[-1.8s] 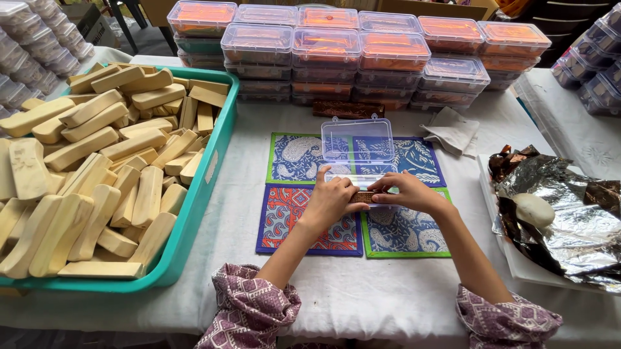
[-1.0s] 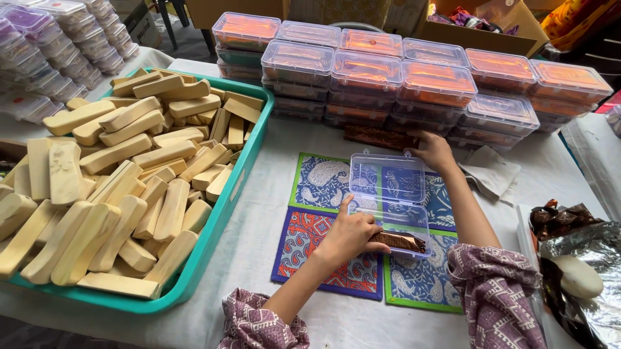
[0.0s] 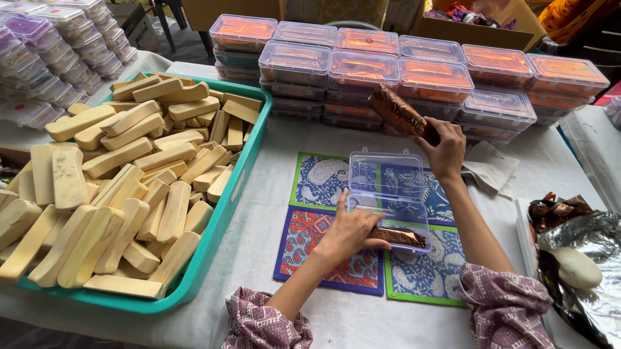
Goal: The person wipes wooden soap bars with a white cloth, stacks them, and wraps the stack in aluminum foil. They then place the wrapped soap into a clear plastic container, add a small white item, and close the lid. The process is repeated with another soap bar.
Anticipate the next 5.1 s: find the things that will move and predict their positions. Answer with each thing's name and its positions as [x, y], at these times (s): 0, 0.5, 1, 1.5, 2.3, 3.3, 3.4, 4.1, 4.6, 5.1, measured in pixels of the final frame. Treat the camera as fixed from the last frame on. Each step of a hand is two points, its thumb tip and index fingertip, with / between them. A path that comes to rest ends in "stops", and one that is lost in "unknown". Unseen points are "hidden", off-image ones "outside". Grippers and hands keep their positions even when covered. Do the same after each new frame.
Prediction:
clear plastic container with hinged lid: [388, 211] [391, 220] [390, 210] [390, 210] [390, 210] [390, 210] [390, 210] [391, 211] [390, 219] [390, 224]
copper foil-wrapped bar: [400, 113] [391, 193] [387, 212] [389, 215] [390, 217] [387, 217] [387, 217] [386, 213] [386, 213] hidden
left hand: [391, 247]/[378, 221] [389, 225]/[374, 213] [374, 219]/[369, 190] [372, 206]/[362, 201] [371, 212]/[366, 203] [362, 209]/[352, 207] [363, 210]/[354, 209] [348, 192]/[345, 180] [350, 187]/[341, 178] [362, 211]/[369, 188]
right hand: [413, 140]/[425, 119] [410, 212]/[412, 189] [413, 222]/[409, 205] [411, 218]/[410, 207] [407, 219]/[411, 208] [418, 221]/[412, 209] [418, 219]/[410, 208] [431, 199]/[431, 177] [433, 199]/[427, 193] [416, 219]/[402, 201]

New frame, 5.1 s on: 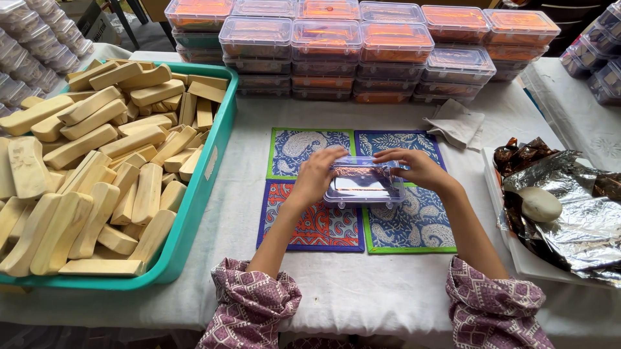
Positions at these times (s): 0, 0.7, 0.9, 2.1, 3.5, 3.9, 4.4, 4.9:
white cloth: [456, 123] [456, 123] [456, 123] [456, 123] [456, 123] [450, 115] [344, 129] [326, 181]
left hand: [337, 174]/[341, 152] [354, 210]/[351, 164] [353, 210]/[350, 164] [277, 199]/[259, 153] [308, 161]/[295, 145] [314, 165]/[310, 151] [317, 157]/[311, 149] [314, 160]/[310, 161]
right hand: [388, 175]/[374, 159] [383, 215]/[373, 167] [382, 212]/[374, 168] [429, 204]/[442, 164] [427, 152]/[442, 135] [437, 138]/[450, 128] [388, 96]/[379, 81] [373, 149]/[378, 142]

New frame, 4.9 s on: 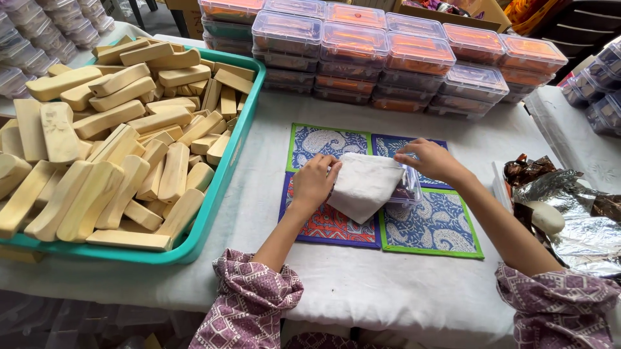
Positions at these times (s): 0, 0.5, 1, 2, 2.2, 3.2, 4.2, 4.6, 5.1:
clear plastic container with hinged lid: [403, 188] [403, 188] [403, 188] [403, 188] [383, 178] [402, 183] [401, 180] [394, 179] [388, 179]
white cloth: [366, 184] [369, 189] [380, 167] [387, 187] [396, 178] [368, 172] [423, 163] [415, 163] [433, 138]
left hand: [340, 164]/[334, 166] [355, 175]/[358, 154] [360, 182]/[343, 144] [345, 162]/[332, 148] [364, 199]/[345, 152] [361, 211]/[341, 151] [373, 201]/[356, 148] [365, 182]/[349, 152] [359, 178]/[341, 158]
right hand: [396, 161]/[400, 154] [368, 165]/[368, 150] [401, 142]/[400, 138] [378, 199]/[370, 171] [391, 189]/[392, 162] [361, 177]/[364, 152] [425, 168]/[428, 156] [417, 170]/[424, 156] [434, 147]/[445, 131]

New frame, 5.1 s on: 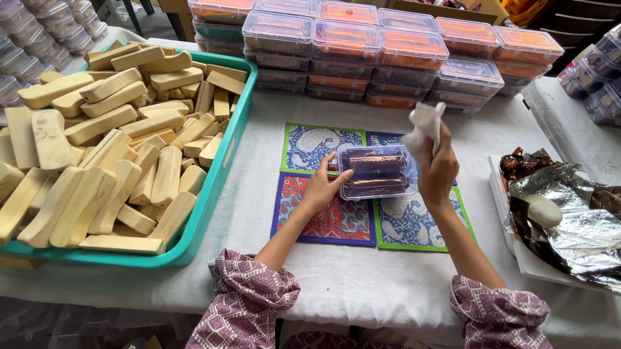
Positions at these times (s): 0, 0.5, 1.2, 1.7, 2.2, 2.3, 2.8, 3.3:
clear plastic container with hinged lid: [375, 173] [378, 171] [373, 167] [382, 146] [509, 40] [517, 42] [473, 60] [477, 53]
white cloth: [424, 128] [243, 176] stops
left hand: [351, 172]/[333, 152] [351, 173]/[334, 155] [342, 162]/[330, 150] [338, 153]/[326, 141] [360, 189]/[360, 176] [359, 190]/[359, 176] [356, 190]/[355, 172] [356, 186]/[356, 171]
right hand: [424, 137]/[435, 120] [264, 180]/[255, 173] [405, 164]/[406, 153] [422, 152]/[414, 154] [548, 55]/[537, 62] [555, 52]/[542, 59] [505, 60]/[500, 66] [508, 54]/[499, 62]

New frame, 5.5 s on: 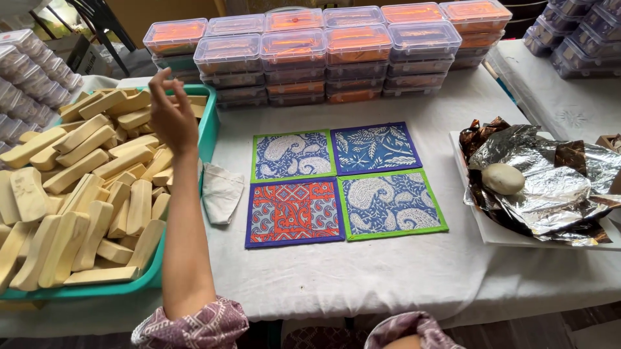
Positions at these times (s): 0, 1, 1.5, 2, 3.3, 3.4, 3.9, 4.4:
pale wooden soap bar: [82, 134] [82, 134] [82, 134] [82, 134] [95, 136] [105, 132] [309, 160] [312, 184]
pale wooden soap bar: [86, 147] [86, 147] [86, 147] [86, 147] [87, 151] [99, 145] [316, 176] [325, 202]
right hand: outside [348, 146]/[348, 144] [362, 128]/[363, 130] [343, 119]/[339, 117] [305, 173]/[310, 145] [304, 174]/[310, 145] [346, 126]/[321, 127] [325, 149]/[322, 140]

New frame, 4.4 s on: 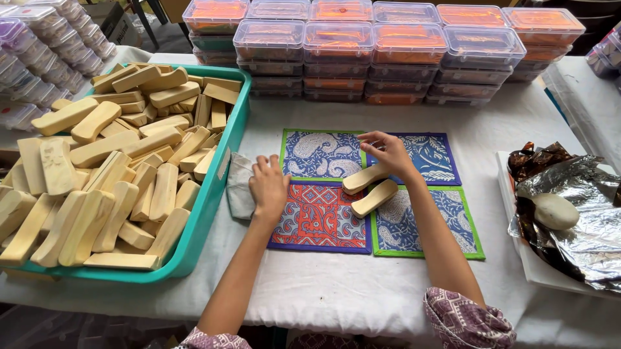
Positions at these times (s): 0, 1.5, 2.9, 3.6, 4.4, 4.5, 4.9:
white cloth: [242, 186] [380, 163] [355, 183] [403, 118] [374, 131] [388, 124] [388, 118]
pale wooden soap bar: [366, 178] [366, 178] hidden [394, 121] [358, 138] [366, 137] [389, 137]
left hand: [292, 174]/[278, 161] [363, 150]/[358, 148] [348, 151]/[339, 136] [385, 170]/[385, 131] [354, 144]/[348, 119] [355, 141]/[349, 126] [383, 165]/[379, 143]
right hand: [361, 148]/[359, 139] [406, 141]/[385, 143] [352, 199]/[347, 177] [413, 115]/[398, 108] [382, 121]/[373, 129] [399, 113]/[386, 121] [411, 109]/[395, 110]

